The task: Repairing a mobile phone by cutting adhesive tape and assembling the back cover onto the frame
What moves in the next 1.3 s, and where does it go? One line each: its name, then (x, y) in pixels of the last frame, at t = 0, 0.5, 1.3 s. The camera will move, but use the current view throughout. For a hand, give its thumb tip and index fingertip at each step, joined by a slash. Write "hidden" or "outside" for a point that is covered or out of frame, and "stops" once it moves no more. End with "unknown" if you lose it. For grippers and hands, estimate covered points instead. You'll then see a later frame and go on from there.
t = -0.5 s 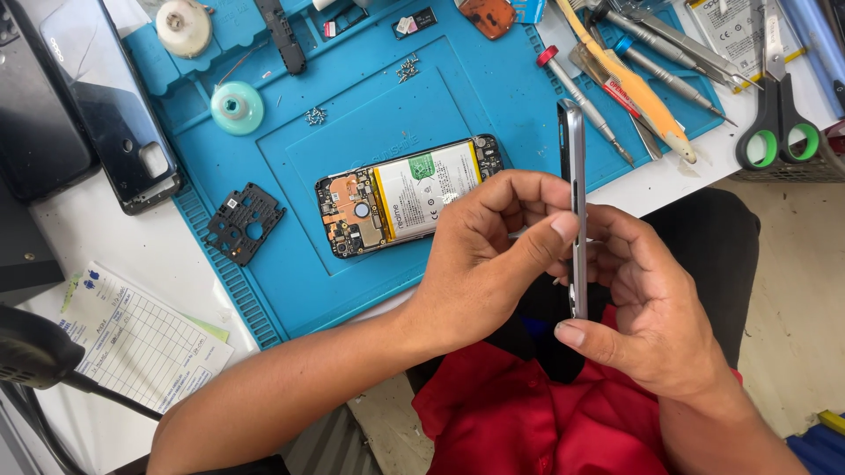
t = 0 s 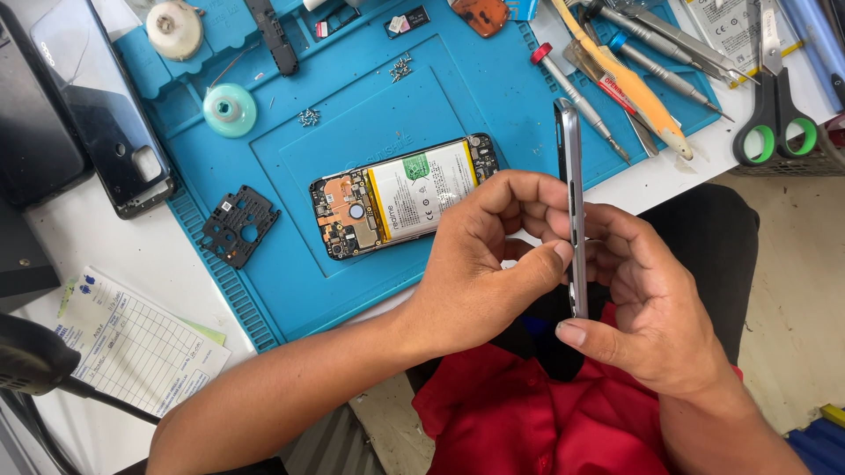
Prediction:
silver phone back cover: (574, 218) (574, 219) (436, 148)
left hand: (566, 244)/(569, 203) (570, 253)/(569, 203) (554, 370)/(559, 358)
right hand: (566, 329)/(581, 214) (567, 329)/(582, 214) (487, 228)/(468, 109)

